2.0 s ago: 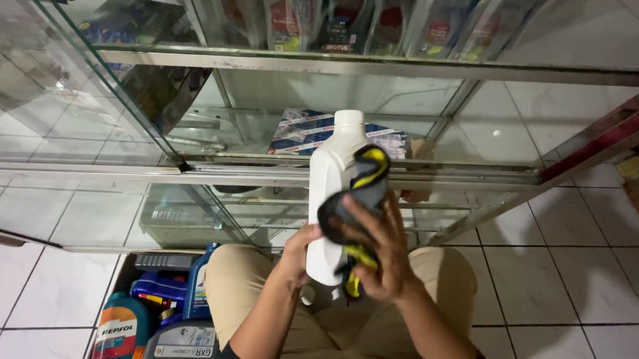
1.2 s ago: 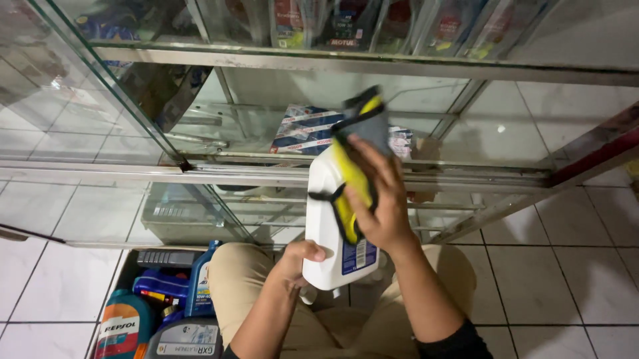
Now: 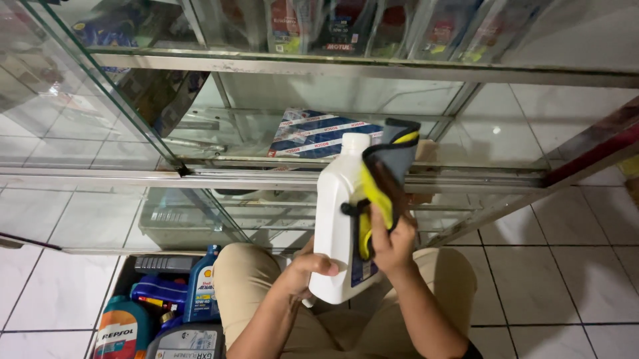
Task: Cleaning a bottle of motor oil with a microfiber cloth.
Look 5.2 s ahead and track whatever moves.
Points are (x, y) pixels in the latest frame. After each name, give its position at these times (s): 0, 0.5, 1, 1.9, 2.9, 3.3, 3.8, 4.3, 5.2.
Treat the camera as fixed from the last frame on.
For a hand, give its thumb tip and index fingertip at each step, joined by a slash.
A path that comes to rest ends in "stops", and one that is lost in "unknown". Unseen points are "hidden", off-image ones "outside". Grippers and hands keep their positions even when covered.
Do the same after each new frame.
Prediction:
white Shell Helix oil bottle: (345, 221) (343, 221) (346, 235) (335, 212) (326, 197) (363, 182) (335, 184) (328, 181) (328, 184)
gray and yellow microfiber cloth: (384, 182) (379, 185) (370, 188) (370, 199) (386, 227) (420, 235) (375, 229) (370, 181) (360, 150)
left hand: (327, 269)/(351, 232) (327, 267)/(349, 232) (336, 283)/(355, 244) (333, 265)/(338, 217) (313, 253)/(331, 209) (348, 233)/(349, 198) (349, 220)/(348, 202) (341, 208)/(333, 189) (337, 221)/(324, 182)
right hand: (371, 207)/(365, 182) (369, 206)/(366, 183) (363, 224)/(351, 197) (355, 236)/(356, 213) (384, 232)/(379, 215) (390, 242)/(413, 220) (355, 254)/(366, 247) (358, 214)/(356, 183) (338, 184)/(345, 147)

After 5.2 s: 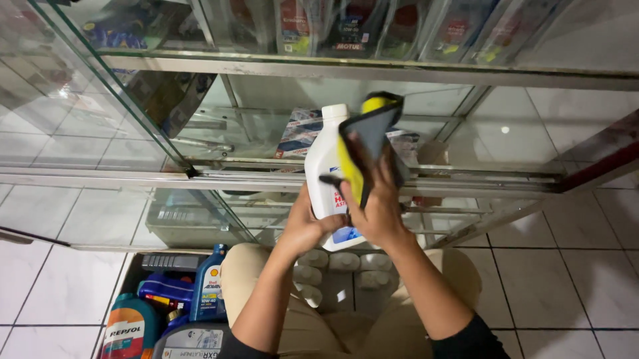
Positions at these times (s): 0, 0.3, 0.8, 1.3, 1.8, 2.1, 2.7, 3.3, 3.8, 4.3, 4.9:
white Shell Helix oil bottle: (334, 182) (350, 183) (345, 175) (360, 215) (360, 233) (344, 251) (356, 228) (360, 208) (353, 200) (352, 188) (363, 203)
gray and yellow microfiber cloth: (367, 148) (335, 159) (380, 160) (411, 189) (406, 175) (375, 195) (399, 168) (408, 206) (396, 236) (394, 251) (438, 197)
left hand: (343, 220)/(330, 179) (340, 219)/(340, 194) (340, 210)/(331, 187) (358, 262)/(351, 219) (369, 281)/(348, 237) (360, 277)/(340, 247) (352, 269)/(346, 226) (355, 262)/(348, 211) (347, 239)/(337, 202) (365, 240)/(352, 212) (332, 232)/(322, 192)
right hand: (344, 183)/(352, 145) (307, 194)/(313, 175) (359, 184)/(372, 148) (398, 208)/(393, 193) (388, 211)/(389, 188) (337, 235)/(338, 216) (395, 182)/(401, 154) (387, 226)/(404, 189) (386, 235)/(385, 217) (388, 249)/(390, 228) (432, 207)/(426, 199)

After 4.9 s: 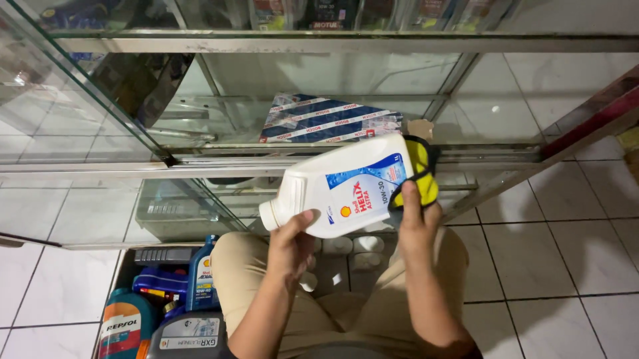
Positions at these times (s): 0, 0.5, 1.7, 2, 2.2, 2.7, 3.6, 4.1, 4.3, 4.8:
white Shell Helix oil bottle: (341, 187) (334, 177) (308, 203) (321, 202) (307, 209) (280, 198) (323, 176) (323, 166) (333, 159) (331, 174)
gray and yellow microfiber cloth: (416, 177) (336, 197) (339, 178) (303, 191) (304, 183) (368, 221) (397, 205) (365, 183) (324, 196) (320, 127)
left hand: (310, 218)/(300, 179) (303, 209)/(302, 192) (303, 235)/(287, 191) (307, 240)/(294, 215) (297, 242)/(281, 204) (240, 231)/(244, 193) (359, 240)/(337, 199) (341, 230)/(340, 205) (320, 218)/(323, 210) (327, 216)/(328, 194)
right hand: (410, 187)/(405, 180) (313, 247)/(317, 207) (333, 165)/(334, 162) (285, 234)/(281, 202) (296, 219)/(297, 197) (357, 235)/(374, 214) (394, 206)/(383, 191) (356, 208)/(379, 161) (309, 251)/(294, 204) (287, 130)/(303, 114)

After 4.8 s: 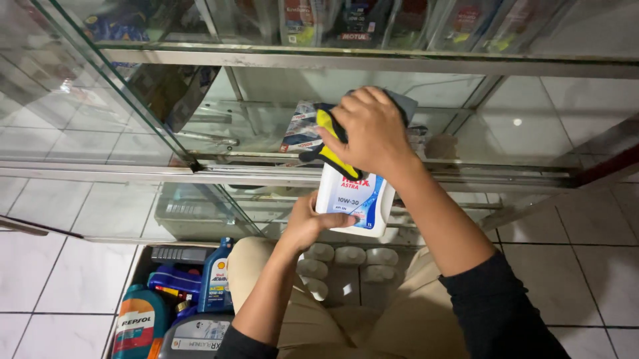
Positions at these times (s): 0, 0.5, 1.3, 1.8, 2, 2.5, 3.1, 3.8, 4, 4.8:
white Shell Helix oil bottle: (355, 182) (363, 176) (369, 162) (359, 175) (356, 168) (381, 198) (375, 177) (360, 208) (348, 206) (364, 237)
gray and yellow microfiber cloth: (349, 135) (364, 119) (342, 160) (364, 122) (377, 168) (455, 174) (424, 244) (430, 278) (391, 289) (350, 224)
left hand: (350, 224)/(350, 201) (356, 224)/(354, 198) (356, 221)/(349, 200) (364, 217)/(361, 199) (359, 220)/(357, 201) (372, 264)/(374, 228) (380, 242)/(377, 220) (376, 246)/(340, 187) (360, 233)/(346, 198) (354, 264)/(362, 229)
right hand: (317, 136)/(333, 121) (333, 117)/(352, 107) (334, 206)/(316, 166) (377, 158)/(387, 104) (377, 213)/(400, 156) (432, 185)/(418, 176) (400, 239)/(401, 220) (400, 247)/(400, 234) (381, 260)/(384, 236) (334, 265)/(319, 213)

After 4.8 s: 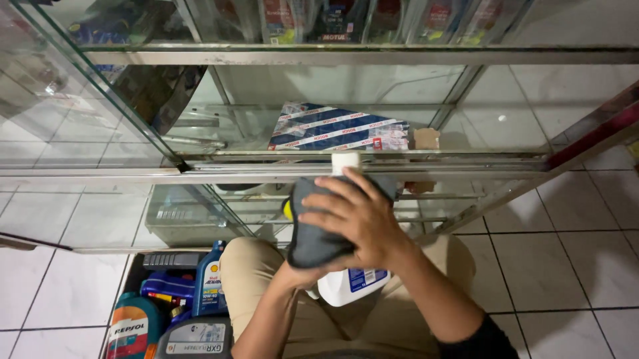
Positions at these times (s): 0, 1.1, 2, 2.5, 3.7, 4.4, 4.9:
white Shell Helix oil bottle: (349, 234) (343, 246) (320, 217) (307, 201) (312, 219) (367, 158) (348, 179)
gray and yellow microfiber cloth: (332, 219) (370, 182) (376, 196) (383, 257) (381, 210) (417, 236) (355, 235)
left hand: (341, 261)/(347, 227) (333, 277)/(347, 236) (325, 254)/(322, 204) (324, 233)/(320, 224) (328, 256)/(326, 222) (360, 226)/(339, 189) (330, 226)/(340, 209)
right hand: (318, 259)/(301, 210) (366, 175)/(358, 166) (369, 192)/(358, 188) (374, 259)/(369, 240) (376, 204)/(370, 197) (367, 237)/(384, 213) (347, 256)/(338, 218)

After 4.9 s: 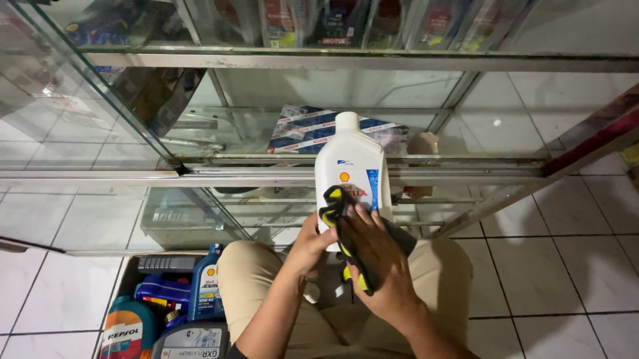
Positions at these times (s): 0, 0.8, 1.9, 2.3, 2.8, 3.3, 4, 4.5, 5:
white Shell Helix oil bottle: (351, 179) (339, 180) (337, 174) (331, 172) (330, 174) (327, 173) (332, 160) (329, 180) (326, 172)
gray and yellow microfiber cloth: (359, 237) (327, 172) (353, 214) (349, 171) (347, 179) (344, 179) (328, 203) (306, 142) (348, 164)
left hand: (333, 228)/(342, 209) (331, 234)/(334, 204) (325, 227)/(330, 191) (328, 224)/(327, 190) (328, 226)/(328, 189) (326, 222)/(327, 188) (317, 210)/(321, 193) (324, 227)/(325, 189) (326, 222)/(326, 188)
right hand: (351, 259)/(343, 220) (318, 194)/(294, 165) (347, 237)/(354, 197) (350, 194)/(354, 143) (343, 208)/(354, 152) (339, 209)/(349, 156) (315, 227)/(304, 183) (300, 144)/(297, 121) (344, 173)/(359, 138)

